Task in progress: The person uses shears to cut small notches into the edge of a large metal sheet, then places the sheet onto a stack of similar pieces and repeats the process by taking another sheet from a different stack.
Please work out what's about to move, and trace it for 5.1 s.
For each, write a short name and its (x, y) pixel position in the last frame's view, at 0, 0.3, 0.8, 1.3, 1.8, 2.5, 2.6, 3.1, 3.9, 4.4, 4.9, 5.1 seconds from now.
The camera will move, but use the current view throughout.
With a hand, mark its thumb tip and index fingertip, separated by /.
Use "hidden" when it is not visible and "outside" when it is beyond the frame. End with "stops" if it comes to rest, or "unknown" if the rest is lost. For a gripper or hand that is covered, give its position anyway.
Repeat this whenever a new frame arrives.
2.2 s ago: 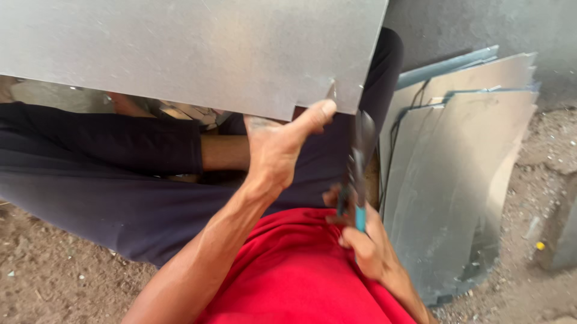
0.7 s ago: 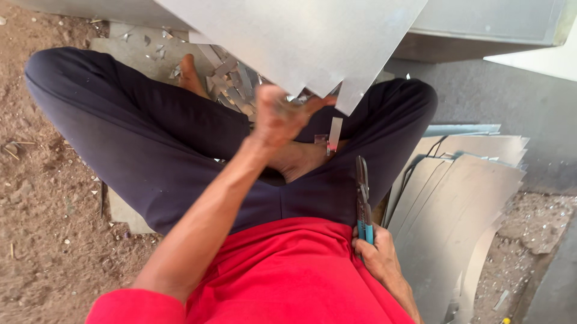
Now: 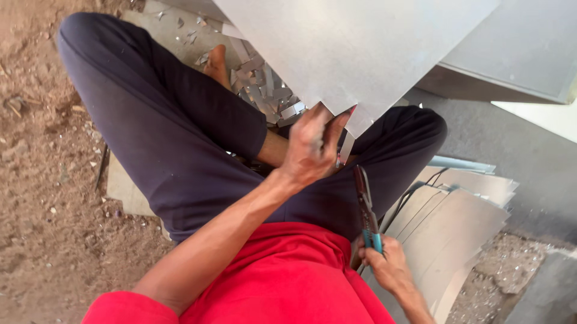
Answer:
metal shears with teal handles: (368, 212) (392, 192) (391, 164) (387, 196) (385, 211) (388, 202) (387, 202) (384, 201) (311, 166) (302, 162) (326, 177) (388, 199)
large galvanized metal sheet: (356, 47) (358, 47) (356, 51) (354, 39) (354, 39) (354, 39) (357, 29) outside (324, 12) outside (322, 18) (428, 48)
small narrow metal offcut: (347, 147) (347, 147) (347, 147) (347, 147) (352, 130) hidden hidden hidden hidden hidden hidden hidden
left hand: (345, 117)/(344, 106) (341, 133)/(328, 117) (345, 124)/(313, 113) (344, 114)/(321, 91) (355, 125)/(353, 94) (327, 123)/(331, 114) (329, 118)/(327, 100) (406, 80)/(393, 67) (262, 107)/(259, 82) (263, 103)/(262, 85) (266, 74)/(273, 111) (383, 133)/(382, 136)
right hand: (370, 252)/(361, 247) (406, 243)/(382, 214) (419, 207)/(407, 201) (394, 239)/(389, 237) (367, 248)/(363, 242) (374, 243)/(370, 239) (375, 244)/(370, 241) (372, 240)/(370, 235) (315, 223)/(296, 197) (308, 214)/(301, 203) (340, 226)/(325, 215) (368, 254)/(357, 223)

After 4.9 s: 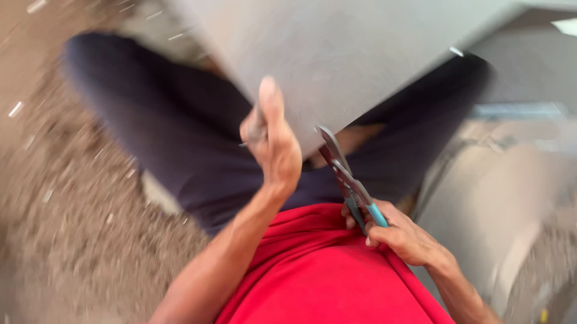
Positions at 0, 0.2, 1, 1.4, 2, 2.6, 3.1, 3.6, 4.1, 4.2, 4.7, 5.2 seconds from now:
metal shears with teal handles: (348, 180) (417, 196) (423, 187) (417, 184) (409, 184) (424, 188) (435, 184) (400, 203) (329, 174) (321, 172) (356, 177) (388, 207)
large galvanized metal sheet: (334, 54) (420, 65) (435, 80) (414, 65) (361, 49) (437, 58) (443, 71) (382, 77) (294, 67) (287, 62) (311, 61) (357, 53)
left hand: (272, 86)/(285, 122) (410, 132)/(409, 134) (436, 145)/(430, 138) (417, 133)/(411, 131) (406, 135)/(414, 121) (440, 139)/(433, 133) (458, 146)/(451, 139) (407, 124)/(407, 122) (274, 152)/(250, 105) (271, 154)/(250, 109) (306, 161)/(304, 129) (372, 151)/(370, 142)
right hand: (367, 233)/(349, 220) (399, 259)/(385, 222) (396, 236)/(387, 211) (412, 218)/(414, 214) (394, 229)/(392, 223) (398, 233)/(386, 212) (402, 227)/(395, 212) (390, 262)/(372, 235) (359, 233)/(325, 185) (354, 235)/(317, 184) (382, 225)/(378, 217) (381, 246)/(380, 240)

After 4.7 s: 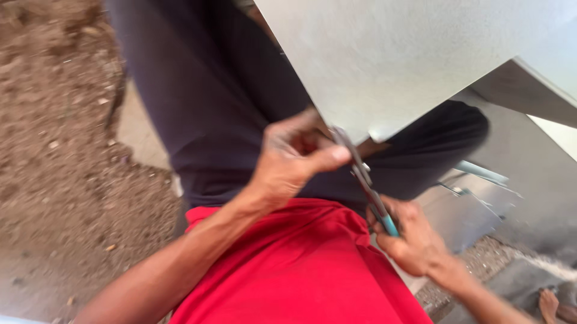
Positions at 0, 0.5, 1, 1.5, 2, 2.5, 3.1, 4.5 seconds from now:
metal shears with teal handles: (365, 180) (377, 215) (365, 192) (363, 179) (350, 180) (356, 196) (364, 179) (306, 129)
large galvanized metal sheet: (397, 50) (372, 50) (449, 73) (465, 94) (498, 20) (421, 59) (440, 232) (440, 232)
left hand: (345, 153)/(346, 120) (403, 159)/(401, 149) (358, 113)/(359, 101) (357, 127)/(323, 107) (450, 78)/(448, 70) (451, 144)/(450, 128) (498, 289)/(480, 271) (215, 108)/(181, 110)
right hand: (382, 232)/(378, 223) (364, 250)/(363, 244) (372, 248)/(356, 210) (370, 237)/(355, 215) (358, 227)/(355, 213) (358, 232)/(350, 219) (362, 226)/(360, 220) (343, 175)/(333, 165)

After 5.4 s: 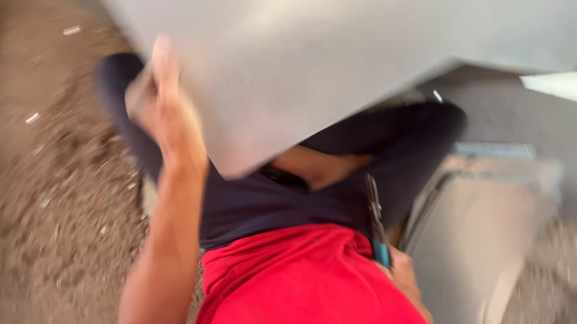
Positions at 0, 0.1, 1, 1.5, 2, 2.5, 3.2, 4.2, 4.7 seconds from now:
metal shears with teal handles: (377, 221) (373, 213) (376, 213) (375, 206) (383, 207) (417, 218) (412, 202) (352, 205) (354, 200)
large galvanized metal sheet: (298, 63) (300, 78) (409, 87) (450, 113) (465, 123) (373, 95) (364, 111) (348, 101) (342, 92)
left hand: (167, 61)/(186, 87) (235, 108)/(246, 130) (314, 120)/(316, 118) (369, 148)/(374, 141) (375, 70)/(358, 98) (430, 154)/(426, 150) (425, 157)/(422, 150) (308, 161)/(308, 161) (306, 160)/(308, 164)
right hand: (372, 261)/(376, 251) (363, 253)/(364, 250) (381, 260)/(374, 248) (363, 256)/(355, 239) (375, 254)/(371, 247) (396, 265)/(380, 234) (392, 245)/(384, 239) (371, 263)/(342, 218) (370, 250)/(358, 234)

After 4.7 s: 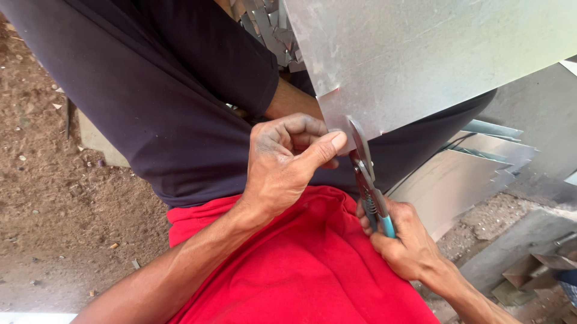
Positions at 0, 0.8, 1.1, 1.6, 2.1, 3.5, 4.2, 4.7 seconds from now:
metal shears with teal handles: (367, 178) (369, 171) (372, 174) (395, 197) (428, 184) (426, 169) (389, 185) (388, 179)
large galvanized metal sheet: (415, 50) (422, 42) (427, 29) (456, 12) (456, 6) outside outside outside
small rectangular metal offcut: hidden (337, 131) (346, 131) (331, 113) (331, 132) stops
left hand: (338, 135)/(336, 139) (342, 145)/(335, 148) (348, 146)/(340, 147) (331, 119)/(344, 89) (481, 132)/(469, 123) (474, 130)/(466, 116) (497, 139)/(480, 104) (400, 180)/(405, 152)
right hand: (377, 236)/(365, 216) (388, 237)/(364, 206) (374, 217)/(373, 214) (380, 237)/(378, 234) (400, 224)/(389, 180) (396, 222)/(389, 188) (370, 224)/(363, 218) (367, 217)/(363, 210)

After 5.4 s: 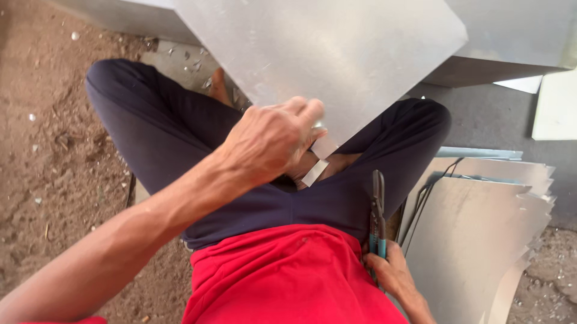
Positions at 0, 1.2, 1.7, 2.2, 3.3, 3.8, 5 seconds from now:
metal shears with teal handles: (378, 216) (346, 182) (360, 205) (385, 215) (285, 154) (298, 160) (380, 196)
large galvanized metal sheet: (325, 56) (309, 57) (324, 57) (396, 18) (271, 37) (287, 48) (334, 86)
left hand: (324, 129)/(307, 120) (294, 141)/(272, 133) (312, 141)/(311, 125) (368, 134)/(373, 135) (230, 109)/(228, 89) (217, 65)/(224, 99) (389, 155)/(386, 153)
right hand: (369, 257)/(366, 257) (365, 230)/(369, 228) (361, 249)/(358, 245) (385, 257)/(384, 253) (293, 198)/(283, 185) (313, 201)/(313, 199) (355, 228)/(350, 217)

